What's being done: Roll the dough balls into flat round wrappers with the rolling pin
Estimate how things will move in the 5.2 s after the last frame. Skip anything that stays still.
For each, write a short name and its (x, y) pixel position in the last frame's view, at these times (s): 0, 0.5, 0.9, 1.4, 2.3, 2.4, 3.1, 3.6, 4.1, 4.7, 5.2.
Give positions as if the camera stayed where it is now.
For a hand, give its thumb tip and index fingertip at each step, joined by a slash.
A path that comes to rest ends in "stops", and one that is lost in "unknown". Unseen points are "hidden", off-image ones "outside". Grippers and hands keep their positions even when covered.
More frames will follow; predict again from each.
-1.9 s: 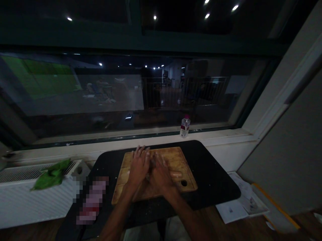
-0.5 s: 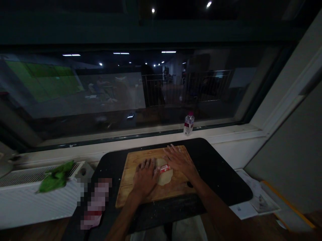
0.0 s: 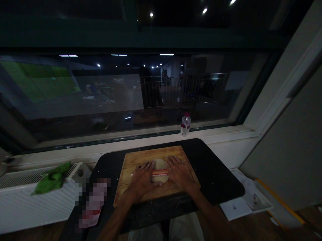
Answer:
left hand: (160, 180)/(155, 163) (157, 180)/(156, 163) (152, 180)/(156, 165) (150, 170)/(154, 164) (149, 169)/(151, 160) (150, 166)/(151, 158) (155, 161)/(155, 155) (154, 162)/(153, 156) (155, 163)/(154, 155) (150, 161)/(150, 154) (151, 158)/(150, 151)
right hand: (168, 165)/(166, 158) (168, 165)/(166, 158) (168, 165)/(165, 159) (168, 167)/(165, 160) (168, 175)/(168, 166) (168, 170)/(168, 163) (170, 169)/(175, 161) (172, 172)/(175, 160) (171, 156)/(171, 147) (171, 161)/(173, 151) (172, 171)/(174, 159)

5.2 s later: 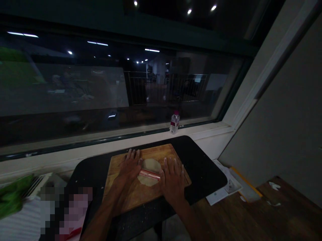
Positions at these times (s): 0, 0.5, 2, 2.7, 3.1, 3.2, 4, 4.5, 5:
right hand: (163, 169)/(165, 157) (162, 153)/(161, 145) (162, 160)/(163, 150) (161, 158)/(164, 148) (162, 164)/(165, 154) (162, 167)/(165, 156) (162, 158)/(165, 149) stops

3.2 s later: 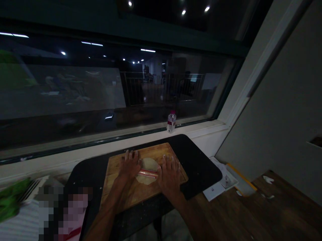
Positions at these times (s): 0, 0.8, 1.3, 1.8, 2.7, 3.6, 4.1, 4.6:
flat round dough wrapper: (147, 171) (147, 171) (147, 171) (146, 171) (148, 172) (150, 179) (144, 177) (145, 178)
left hand: (138, 159)/(137, 151) (139, 159)/(137, 152) (138, 159)/(137, 153) (139, 158)/(137, 152) (143, 158)/(140, 154) (152, 186)/(158, 163) (136, 163)/(138, 155) (133, 162)/(135, 154)
right hand: (160, 165)/(163, 154) (160, 157)/(162, 148) (159, 156)/(161, 148) (159, 157)/(160, 148) (158, 156)/(157, 148) (162, 157)/(161, 161) (161, 168)/(159, 165) (158, 156)/(158, 147)

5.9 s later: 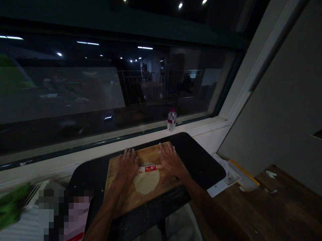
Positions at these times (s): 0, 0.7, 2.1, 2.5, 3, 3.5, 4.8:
wooden rolling pin with red label: (148, 169) (147, 165) (147, 167) (145, 177) (146, 169) (146, 168) (144, 167)
left hand: (135, 159)/(134, 151) (136, 159)/(132, 151) (137, 158)/(131, 150) (138, 158)/(133, 149) (139, 159)/(134, 150) (138, 158)/(133, 151) (142, 159)/(134, 153)
right hand: (160, 155)/(160, 145) (152, 143)/(151, 137) (157, 153)/(153, 145) (152, 192)/(156, 173) (157, 154)/(158, 145) (158, 157)/(158, 148) (145, 146)/(143, 140)

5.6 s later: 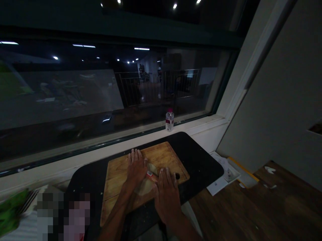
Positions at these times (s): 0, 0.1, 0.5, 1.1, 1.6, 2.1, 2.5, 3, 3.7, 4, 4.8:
wooden rolling pin with red label: (148, 173) (148, 172) (147, 168) (145, 172) (144, 172) (145, 174) (146, 176) (146, 172) (144, 170) (147, 175) (154, 158)
left hand: (144, 159)/(139, 151) (145, 159)/(140, 151) (146, 160)/(139, 154) (142, 159)/(137, 153) (132, 160)/(131, 153) unknown
right hand: (155, 185)/(158, 169) (159, 175)/(161, 164) (155, 148)/(155, 142) (161, 165)/(162, 154) (160, 161)/(164, 153) unknown

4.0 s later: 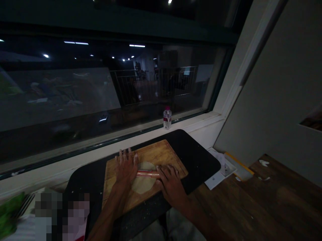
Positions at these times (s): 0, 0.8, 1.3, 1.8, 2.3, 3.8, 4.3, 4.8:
wooden rolling pin with red label: (147, 173) (153, 157) (151, 158) (153, 159) (153, 158) (146, 172) (147, 177) (144, 168)
left hand: (136, 157)/(129, 150) (153, 178)/(146, 162) (151, 177)/(146, 163) (146, 183)/(143, 167) (151, 182)/(148, 164) (132, 173)/(135, 160) (134, 164)/(134, 155) (134, 163)/(134, 152)
right hand: (159, 180)/(155, 167) (170, 165)/(166, 157) (169, 166)/(164, 158) (171, 168)/(167, 161) (170, 168)/(167, 161) (155, 152)/(152, 145) (161, 169)/(162, 158) (153, 146)/(152, 140)

